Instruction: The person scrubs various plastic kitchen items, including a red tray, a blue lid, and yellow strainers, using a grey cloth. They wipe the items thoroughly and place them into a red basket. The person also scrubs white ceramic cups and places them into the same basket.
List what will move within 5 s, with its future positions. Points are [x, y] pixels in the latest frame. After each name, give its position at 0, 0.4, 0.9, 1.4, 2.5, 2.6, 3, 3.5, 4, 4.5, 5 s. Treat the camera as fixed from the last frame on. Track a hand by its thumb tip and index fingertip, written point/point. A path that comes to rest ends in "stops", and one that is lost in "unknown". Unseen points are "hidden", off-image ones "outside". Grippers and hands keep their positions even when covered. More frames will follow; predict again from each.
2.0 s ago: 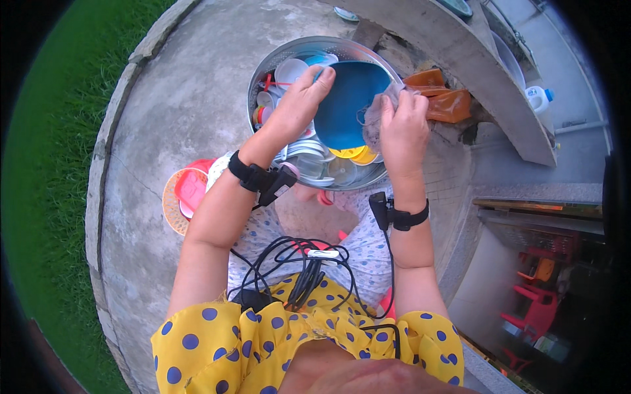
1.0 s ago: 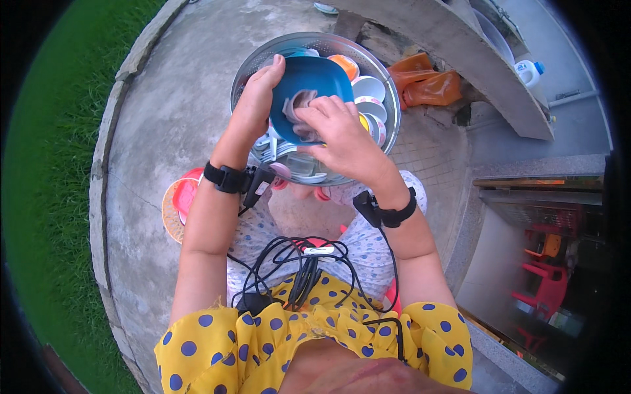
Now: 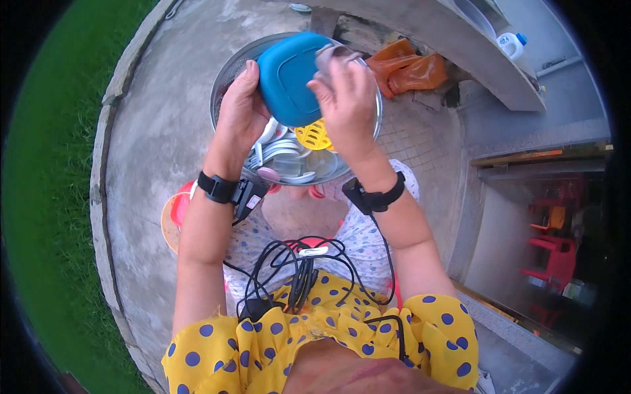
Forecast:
blue square plastic dish: [301, 79] [308, 83] [300, 77] [150, 134] [186, 222] [188, 224] [172, 223] stops
grey cloth: [333, 61] [304, 62] [279, 77] [366, 62] [349, 63] [356, 58] [381, 82] [379, 84] [361, 81] [322, 76] [333, 91]
yellow slotted round strainer: [312, 135] [312, 135] [312, 135] [312, 135] [312, 135] [312, 135] [312, 135] [318, 138] [305, 117] [300, 105] [278, 82]
left hand: [247, 61]/[273, 60] [253, 65]/[278, 67] [244, 65]/[268, 65] [108, 130]/[123, 116] [200, 204]/[200, 209] [196, 198]/[194, 200] [235, 107]/[229, 92] [314, 138]/[313, 115] [309, 120]/[303, 105] [315, 115]/[306, 99] [269, 79]/[281, 69]
right hand: [309, 86]/[327, 63] [297, 92]/[303, 68] [283, 108]/[283, 86] [357, 67]/[365, 56] [345, 72]/[351, 61] [352, 68]/[359, 58] [394, 62]/[386, 62] [390, 64]/[383, 62] [366, 69]/[360, 67] [318, 99]/[321, 86] [324, 91]/[332, 86]

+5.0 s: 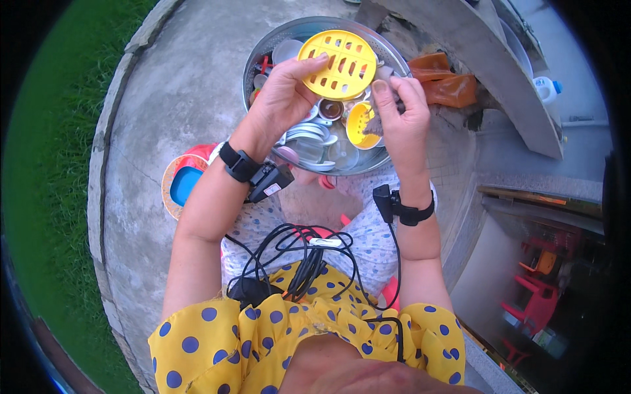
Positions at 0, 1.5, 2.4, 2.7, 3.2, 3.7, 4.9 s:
grey cloth: [385, 89] [385, 75] [341, 98] [350, 76] [392, 70] [385, 139] [336, 105]
yellow slotted round strainer: [337, 65] [346, 92] [336, 82] [335, 74] [338, 71] [346, 98] [341, 88]
left hand: [325, 59]/[336, 52] [336, 58]/[356, 71] [315, 55]/[337, 62] [317, 53]/[342, 58] [305, 53]/[336, 50] [326, 48]/[348, 60] [319, 44]/[361, 62]
right hand: [377, 86]/[384, 84] [366, 96]/[373, 76] [342, 128]/[340, 107] [343, 109]/[343, 88] [365, 94]/[375, 72] [379, 93]/[366, 82] [334, 125]/[331, 110]

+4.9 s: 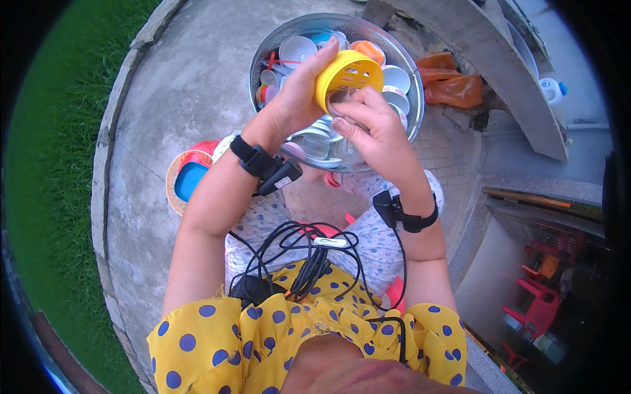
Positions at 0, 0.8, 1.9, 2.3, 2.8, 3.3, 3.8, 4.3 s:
grey cloth: [343, 100] [409, 87] [350, 84] [364, 79] [351, 82] [383, 138] [393, 65] [342, 76]
yellow slotted round strainer: [349, 83] [355, 87] [349, 90] [346, 93] [346, 88] [365, 89] [360, 87] [386, 95]
left hand: [327, 39]/[368, 58] [328, 37]/[374, 63] [336, 44]/[369, 67] [334, 44]/[366, 65] [328, 43]/[362, 65] [333, 40]/[368, 55] [337, 50]/[358, 60] [325, 58]/[346, 65]
right hand: [341, 121]/[338, 105] [398, 83]/[403, 80] [341, 120]/[337, 101] [366, 101]/[370, 85] [342, 119]/[343, 91] [388, 92]/[382, 94] [374, 89]/[389, 73] [344, 104]/[342, 84]

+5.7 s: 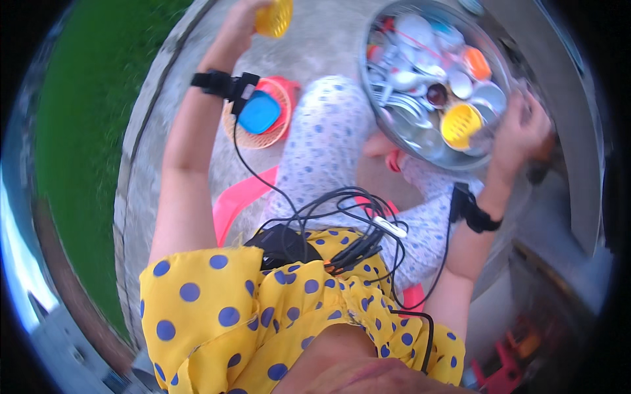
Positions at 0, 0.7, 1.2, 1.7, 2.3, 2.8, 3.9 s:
grey cloth: [498, 123] [498, 119] [521, 137] [526, 140] [495, 79] [494, 138] [523, 97]
yellow slotted round strainer: [274, 16] [263, 110] [267, 108] [276, 102] stops
yellow slotted round strainer: [460, 126] [460, 126] [460, 126] [463, 126] [474, 104] [493, 61] [488, 89]
left hand: [268, 1]/[270, 1] [270, 109]/[263, 106] [472, 112]/[470, 93] [462, 123]/[456, 122] [480, 81]/[487, 92] [457, 32]/[475, 38] [468, 53]/[480, 64]
right hand: [516, 92]/[525, 90] [512, 91]/[520, 91] [553, 129]/[550, 124] [558, 132]/[554, 127] [484, 101]/[494, 93] [511, 103]/[510, 104] [501, 103]/[516, 89]

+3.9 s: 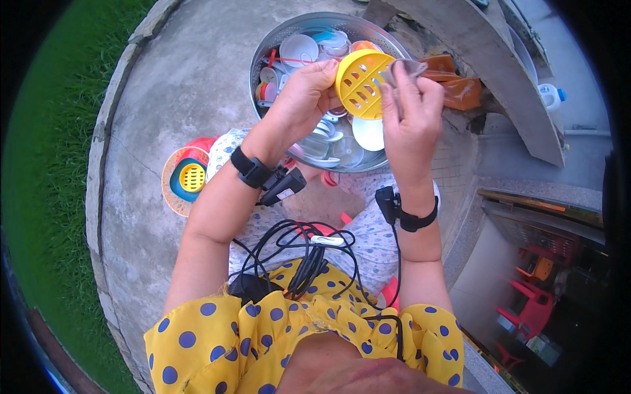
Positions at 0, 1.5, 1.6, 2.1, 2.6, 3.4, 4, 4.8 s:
grey cloth: [403, 73] [390, 75] [393, 75] [353, 116] [351, 120] [375, 88] [345, 87] [406, 83]
yellow slotted round strainer: [366, 85] [356, 81] [360, 83] [353, 93] [342, 98] [345, 106] [359, 87] [361, 92]
left hand: [338, 61]/[356, 64] [328, 58]/[343, 62] [332, 59]/[346, 63] [328, 64]/[343, 67] [329, 65]/[341, 71] [335, 68]/[345, 74] [339, 70]/[352, 77] [343, 63]/[356, 72]
right hand: [384, 91]/[393, 70] [382, 97]/[383, 80] [386, 95]/[389, 78] [362, 140]/[354, 121] [359, 143]/[352, 124] [374, 110]/[375, 97] [344, 113]/[342, 91] [397, 87]/[403, 73]

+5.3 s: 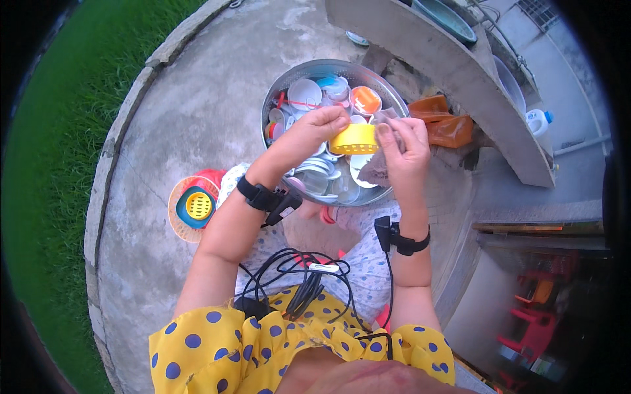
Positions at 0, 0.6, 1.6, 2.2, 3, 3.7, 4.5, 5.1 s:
grey cloth: [381, 148] [380, 155] [381, 160] [384, 170] [373, 126] [348, 141] [351, 144] [354, 155]
yellow slotted round strainer: [354, 140] [344, 133] [350, 138] [352, 146] [350, 136] [346, 132] [349, 150] [343, 130]
left hand: [348, 119]/[351, 129] [321, 87]/[361, 103] [334, 114]/[369, 115] [343, 135]/[369, 124] [342, 100]/[368, 111] [327, 92]/[361, 107] [346, 105]/[370, 127] [317, 86]/[361, 107]
right hand: [380, 130]/[385, 120] [365, 162]/[375, 149] [391, 133]/[396, 121] [391, 133]/[390, 132] [366, 140]/[369, 130] [348, 156]/[346, 142] [350, 151]/[353, 133] [344, 164]/[350, 154]

